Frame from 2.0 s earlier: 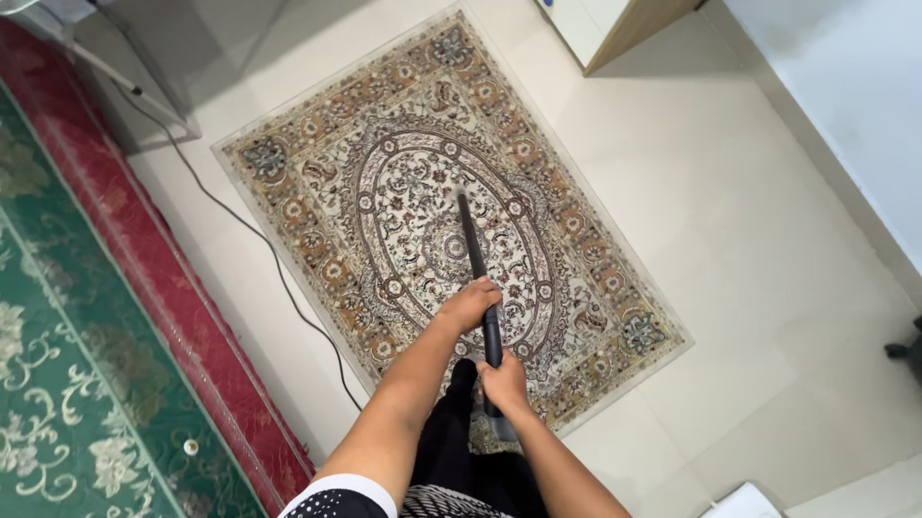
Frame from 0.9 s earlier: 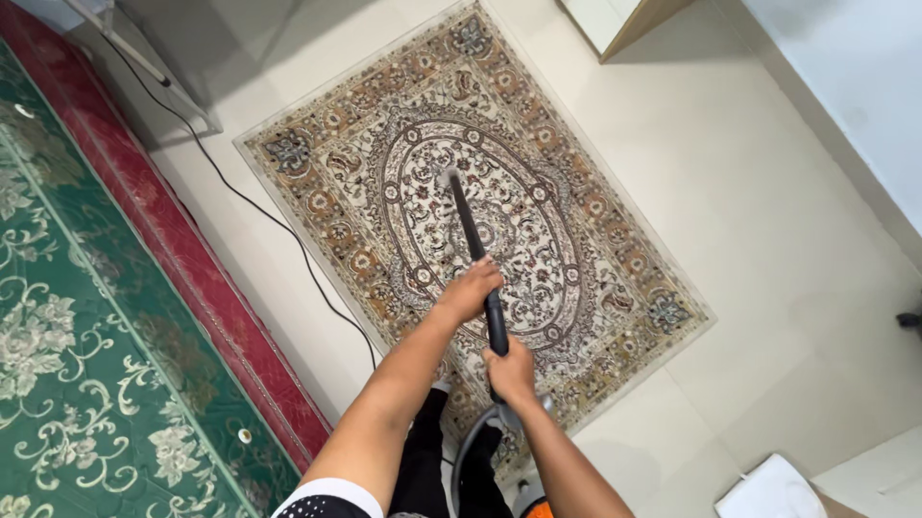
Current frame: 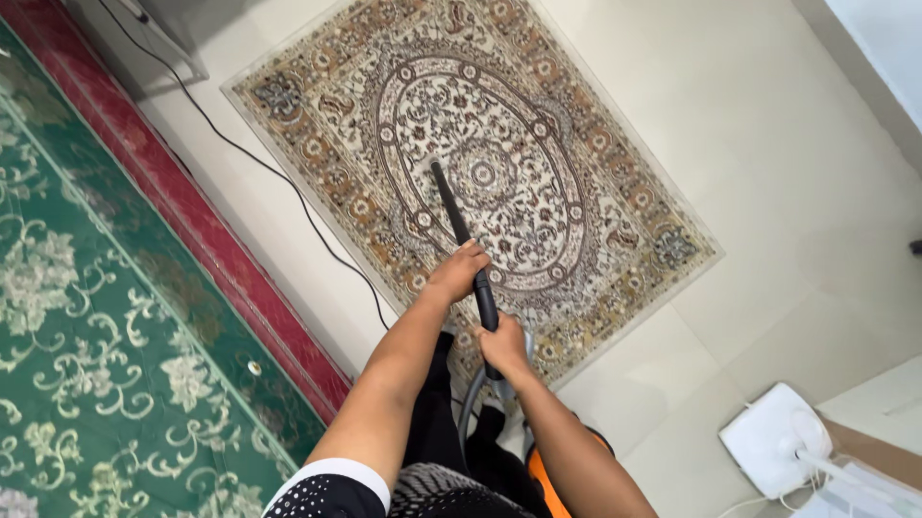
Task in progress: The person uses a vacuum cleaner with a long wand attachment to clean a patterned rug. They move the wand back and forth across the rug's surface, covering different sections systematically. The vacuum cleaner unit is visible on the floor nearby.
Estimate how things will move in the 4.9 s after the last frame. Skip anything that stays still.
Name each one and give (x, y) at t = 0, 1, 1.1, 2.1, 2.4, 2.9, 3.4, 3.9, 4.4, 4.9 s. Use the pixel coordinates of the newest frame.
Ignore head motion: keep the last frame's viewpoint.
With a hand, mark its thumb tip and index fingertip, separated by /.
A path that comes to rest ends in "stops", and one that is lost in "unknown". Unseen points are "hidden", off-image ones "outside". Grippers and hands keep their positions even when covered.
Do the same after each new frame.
black vacuum wand with grey hose: (467, 249) (473, 339) (464, 334) (413, 354) (417, 370) (413, 367) (455, 450) (477, 499) (440, 425) (406, 351)
left hand: (476, 273)/(484, 268) (488, 365)/(497, 358) (477, 360)/(487, 351) (428, 389)/(439, 375) (433, 397)/(441, 392) (429, 393)/(438, 385) (469, 466)/(477, 457) (487, 498)/(495, 493) (453, 437)/(459, 432) (418, 360)/(421, 358)
right hand: (479, 328)/(487, 328) (498, 432)/(505, 433) (493, 426)/(500, 427) (441, 449)/(447, 451) (438, 467)/(442, 465) (439, 456)/(447, 455) outside outside (468, 493)/(472, 489) (416, 407)/(428, 405)

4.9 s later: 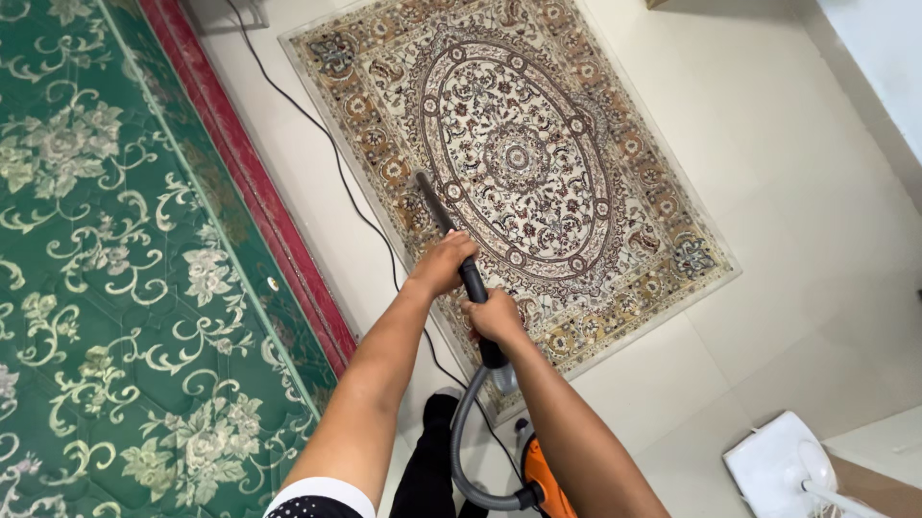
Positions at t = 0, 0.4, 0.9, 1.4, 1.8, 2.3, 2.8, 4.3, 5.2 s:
black vacuum wand with grey hose: (457, 248) (457, 253) (473, 321) (507, 395) (530, 431) (537, 451) (506, 373) (577, 464) (597, 447)
orange canister vacuum body: (549, 475) (549, 475) (549, 475) (549, 475) (549, 475) (549, 475) (549, 475) (585, 477) (612, 481)
left hand: (464, 264)/(469, 258) (464, 271)/(472, 266) (487, 344)/(491, 341) (520, 417)/(525, 412) (543, 454)/(550, 448) (550, 466)/(557, 463) (521, 389)/(527, 385) (592, 477)/(597, 474) (611, 463)/(617, 459)
right hand: (459, 302)/(469, 306) (464, 308)/(480, 308) (483, 387)/(499, 381) (524, 462)/(535, 452) (554, 505)/(563, 491) outside (533, 444)/(541, 442) outside/(621, 516) outside/(640, 513)

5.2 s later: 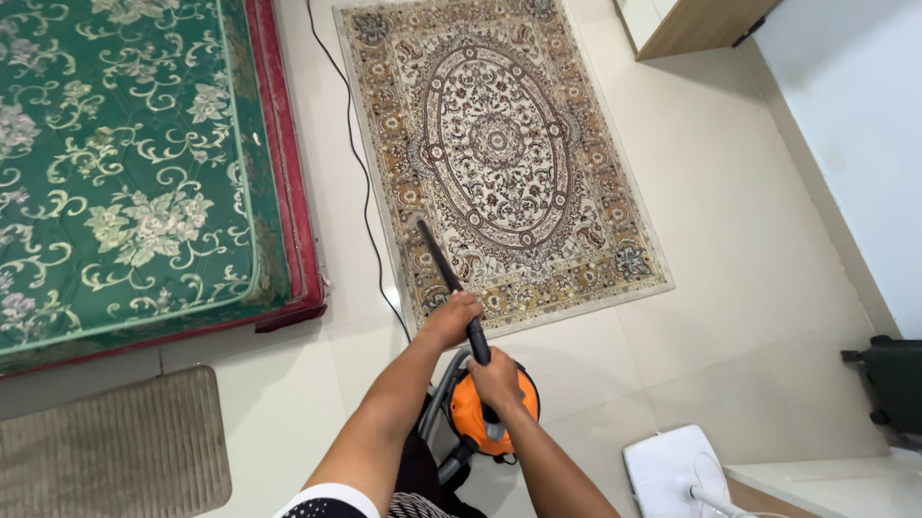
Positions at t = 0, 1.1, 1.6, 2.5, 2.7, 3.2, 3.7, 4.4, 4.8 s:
black vacuum wand with grey hose: (458, 295) (446, 252) (452, 318) (466, 381) (469, 388) (482, 330) (463, 273) (450, 206) (450, 222)
orange canister vacuum body: (493, 409) (487, 393) (492, 404) (494, 409) (494, 409) (494, 409) (495, 395) (486, 344) (482, 332)
left hand: (470, 322)/(475, 317) (453, 280)/(461, 275) (461, 348)/(468, 342) (475, 405)/(481, 400) (472, 408)/(482, 401) (493, 360)/(497, 359) (474, 303)/(481, 298) (457, 233)/(464, 232) (457, 251)/(463, 249)
right hand: (469, 360)/(480, 363) (453, 308)/(461, 312) (463, 382)/(472, 381) (482, 450)/(493, 448) (484, 455)/(495, 453) (492, 406)/(501, 408) (469, 335)/(479, 340) (451, 258)/(458, 267) (454, 280)/(463, 287)

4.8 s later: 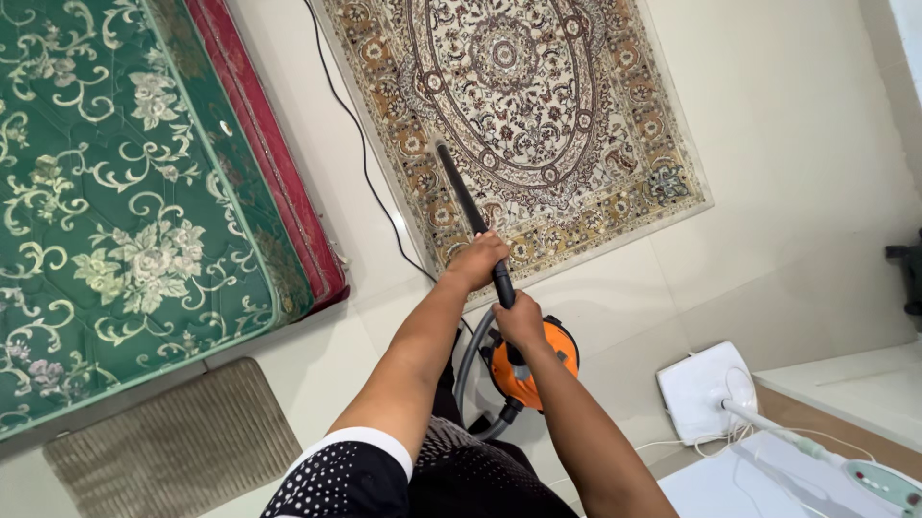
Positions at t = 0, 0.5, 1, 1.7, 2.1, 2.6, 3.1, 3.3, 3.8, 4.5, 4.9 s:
black vacuum wand with grey hose: (483, 233) (512, 278) (530, 339) (544, 385) (544, 356) (533, 315) (546, 286) (554, 282) (577, 322) (611, 360) (615, 338)
orange canister vacuum body: (533, 363) (544, 384) (554, 416) (554, 435) (554, 435) (538, 407) (538, 392) (536, 382) (522, 377) (514, 371) (514, 371)
left hand: (493, 264)/(500, 262) (523, 307)/(530, 304) (539, 359)/(546, 357) (570, 403)/(559, 396) (553, 378)/(557, 377) (537, 343)/(545, 342) (551, 310)/(558, 308) (561, 308)/(567, 304) (583, 350)/(589, 347) (612, 385)/(620, 382) (622, 365)/(629, 361)
right hand: (496, 307)/(506, 308) (527, 347)/(538, 342) (551, 406)/(559, 398) (564, 457)/(573, 448) (558, 432)/(565, 431) (540, 390)/(548, 393) (557, 359)/(567, 361) (569, 351)/(578, 353) (599, 393)/(605, 392) (633, 433)/(636, 432) (631, 411)/(636, 414)

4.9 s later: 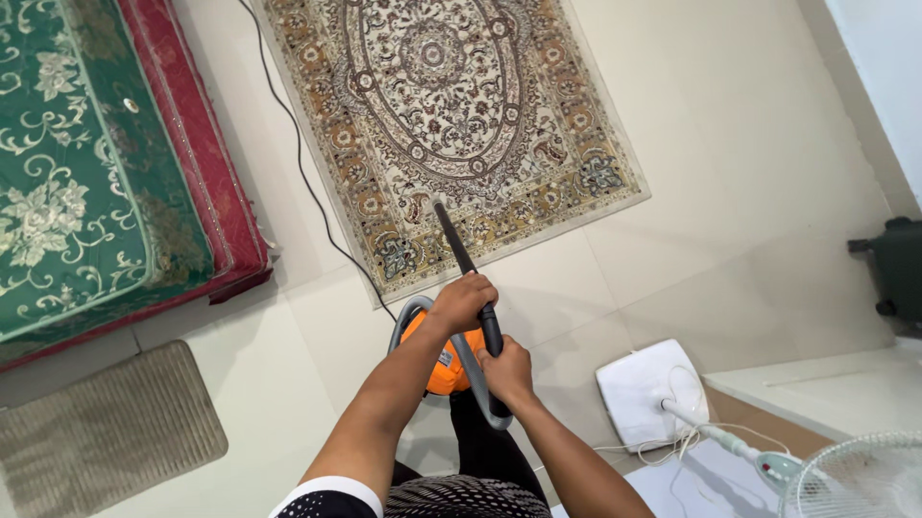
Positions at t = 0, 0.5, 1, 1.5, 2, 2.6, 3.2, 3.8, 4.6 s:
black vacuum wand with grey hose: (471, 278) (448, 213) (452, 215) (458, 261) (477, 328) (501, 357) (464, 288) (439, 216) (475, 249)
orange canister vacuum body: (441, 351) (441, 351) (450, 349) (446, 352) (446, 366) (454, 384) (454, 384) (446, 360) (430, 345)
left hand: (483, 308)/(487, 303) (464, 241)/(468, 235) (462, 239)/(470, 230) (469, 289)/(474, 285) (488, 344)/(493, 341) (508, 369)/(514, 365) (478, 314)/(486, 309) (454, 243)/(461, 235) (487, 274)/(493, 264)
right hand: (482, 350)/(491, 355) (463, 282)/(474, 281) (462, 278)/(472, 277) (468, 325)/(483, 321) (495, 394)/(506, 391) (517, 426)/(527, 422) (483, 366)/(496, 366) (457, 286)/(471, 286) (504, 310)/(516, 304)

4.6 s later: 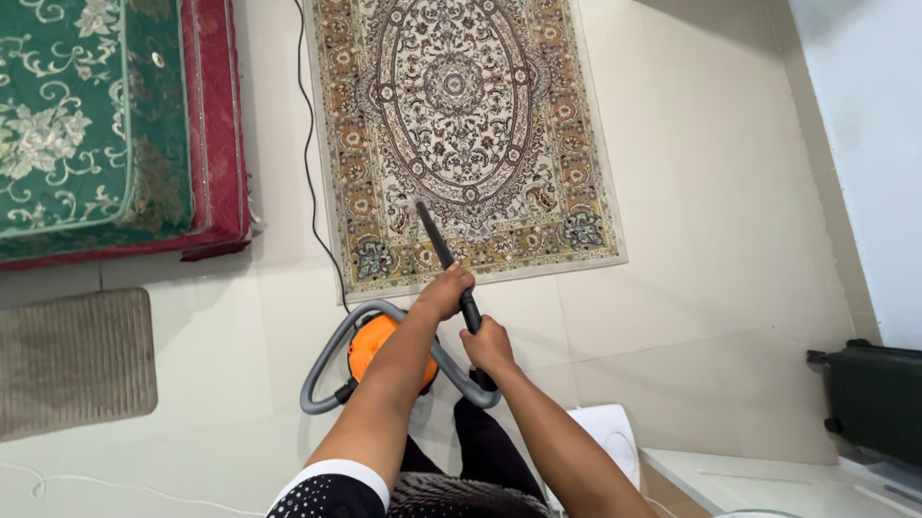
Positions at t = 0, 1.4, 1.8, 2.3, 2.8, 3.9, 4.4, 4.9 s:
black vacuum wand with grey hose: (452, 270) (439, 212) (417, 196) (407, 225) (389, 267) (358, 317) (353, 220) (356, 145)
orange canister vacuum body: (392, 355) (415, 367) (410, 371) (425, 370) (421, 384) stops
left hand: (459, 297)/(467, 289) (448, 237)/(454, 233) (424, 223)/(431, 219) (411, 260)/(417, 254) (395, 299)/(401, 294) (366, 344)/(373, 340) (357, 247)/(363, 244) (359, 172)/(365, 168)
right hand: (463, 333)/(476, 331) (440, 274)/(451, 281) (406, 258)/(416, 261) (392, 289)/(404, 294) (371, 335)/(377, 342) (340, 388)/(353, 391) (335, 283)/(348, 287) (337, 199)/(348, 209)

